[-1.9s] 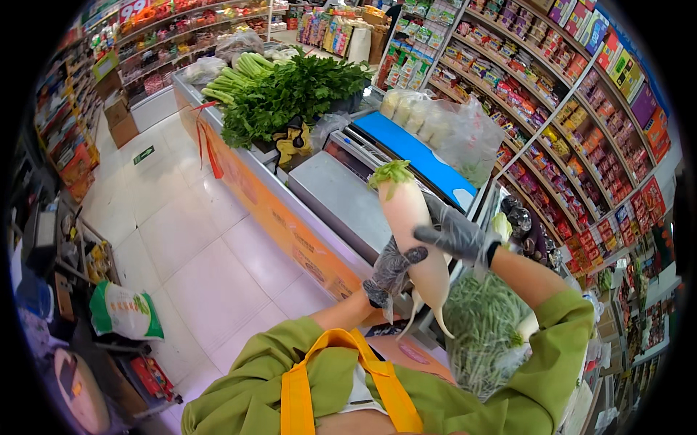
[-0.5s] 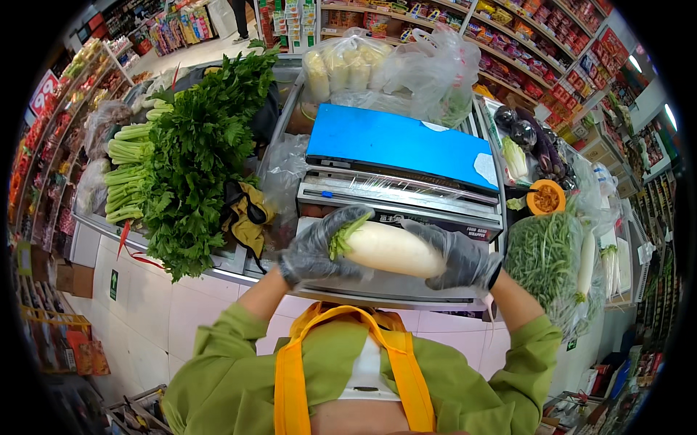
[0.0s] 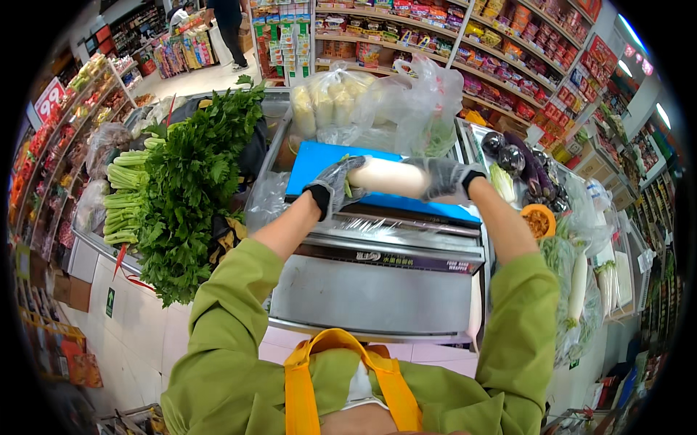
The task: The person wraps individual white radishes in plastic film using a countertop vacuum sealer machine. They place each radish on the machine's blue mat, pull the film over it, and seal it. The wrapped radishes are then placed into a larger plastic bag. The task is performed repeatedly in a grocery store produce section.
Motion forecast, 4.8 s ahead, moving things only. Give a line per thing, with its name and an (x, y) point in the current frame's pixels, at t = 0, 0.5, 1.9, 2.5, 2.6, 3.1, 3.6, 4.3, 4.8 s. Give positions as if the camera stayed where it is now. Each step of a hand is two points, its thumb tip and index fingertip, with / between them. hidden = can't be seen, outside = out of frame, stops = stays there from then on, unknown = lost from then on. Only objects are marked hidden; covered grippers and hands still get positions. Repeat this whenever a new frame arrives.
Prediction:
thick white radish with green top: (389, 177) (379, 192) (388, 190) (396, 191) stops
left hand: (359, 155)/(362, 159) (354, 198)/(350, 172) (345, 172)/(337, 159) (345, 172)/(347, 160) (344, 175)/(344, 156) (321, 200)/(303, 204) (349, 206)/(332, 217) (368, 242)/(367, 243) (321, 200)/(362, 209)
right hand: (426, 201)/(406, 166) (409, 218)/(391, 181) (418, 202)/(420, 163) (450, 201)/(455, 195) (463, 228)/(468, 241) (433, 231)/(436, 240) (442, 239)/(442, 246) (453, 220)/(453, 227) (461, 219)/(462, 228)

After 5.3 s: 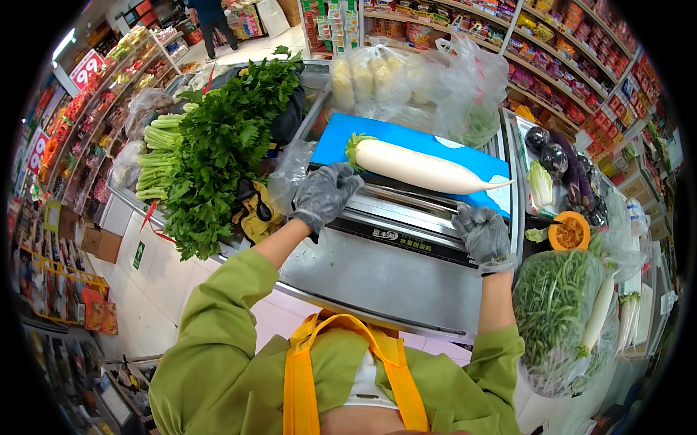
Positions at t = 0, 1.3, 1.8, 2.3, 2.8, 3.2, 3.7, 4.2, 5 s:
thick white radish with green top: (415, 167) (415, 167) (415, 167) (425, 170) (410, 165) (414, 168) (397, 252) (396, 260) (379, 249)
clear plastic wrapping film: (403, 202) (408, 182) (415, 186) (431, 188) (402, 181) (408, 186) (405, 232) (400, 243) (388, 232)
left hand: (356, 181)/(351, 174) (364, 129)/(360, 127) (381, 142)/(382, 126) (407, 190)/(415, 151) (379, 137)/(389, 109) (386, 185)/(396, 151) (359, 255)/(378, 226) (365, 269)/(375, 235) (382, 271)/(387, 252)
right hand: (484, 211)/(484, 219) (498, 175)/(495, 177) (496, 176)/(491, 179) (498, 181)/(494, 167) (433, 198)/(436, 154) (443, 202)/(441, 157) (409, 275)/(417, 236) (419, 283)/(433, 248) (397, 282)/(403, 237)

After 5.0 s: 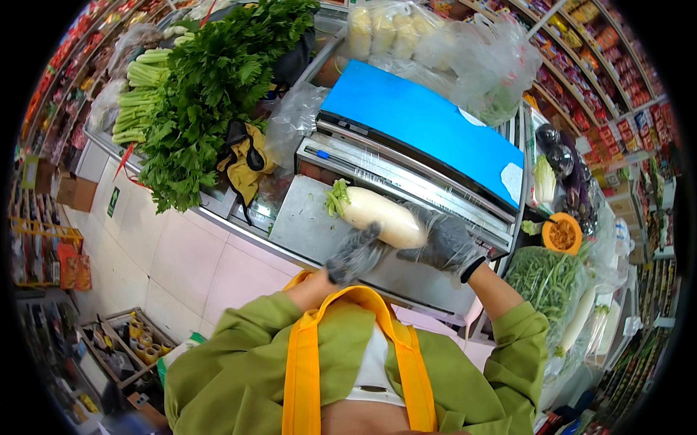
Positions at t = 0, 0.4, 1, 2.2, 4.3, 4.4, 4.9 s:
thick white radish with green top: (387, 217) (403, 221) (395, 219) (547, 415) hidden hidden hidden
slender white radish: (577, 318) (577, 318) (577, 318) (577, 318) (575, 281) (572, 280) (526, 195)
clear plastic wrapping film: (396, 200) (414, 202) (422, 183) hidden hidden hidden hidden
left hand: (386, 242)/(390, 220) (388, 215)/(381, 199) (381, 201)/(377, 189) (541, 421)/(543, 411) (479, 394)/(467, 386) (438, 409)/(429, 399) (416, 363)/(405, 346)
right hand: (401, 256)/(411, 207) (328, 154)/(331, 150) (431, 250)/(425, 223) (514, 424)/(535, 422) (567, 289)/(568, 269) (566, 286)/(564, 264) (522, 215)/(514, 169)

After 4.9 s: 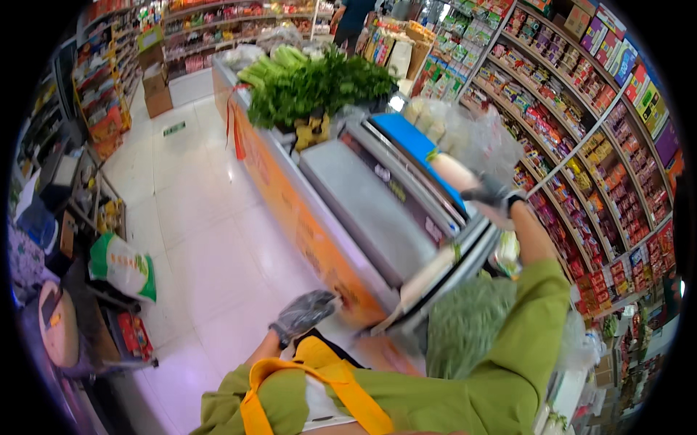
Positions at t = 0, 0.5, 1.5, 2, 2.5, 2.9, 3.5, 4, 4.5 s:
slender white radish: (466, 183) (413, 152) (426, 153) (426, 145) (422, 157) (428, 158) (430, 146) (422, 155) (424, 147)
clear plastic wrapping film: hidden hidden (403, 170) (416, 160) stops
left hand: (336, 309)/(333, 298) (295, 193)/(292, 194) (378, 146)/(382, 146) (402, 138)/(410, 142) (400, 141)/(402, 144) (388, 147)/(386, 146) (403, 143)/(406, 144) stops
right hand: (462, 197)/(463, 176) (407, 157)/(410, 148) (438, 211)/(433, 215) (454, 197)/(456, 203) (447, 188)/(450, 192) (440, 165)/(439, 165) (463, 158)/(462, 171) (427, 174)/(436, 169) (438, 190)/(443, 202)

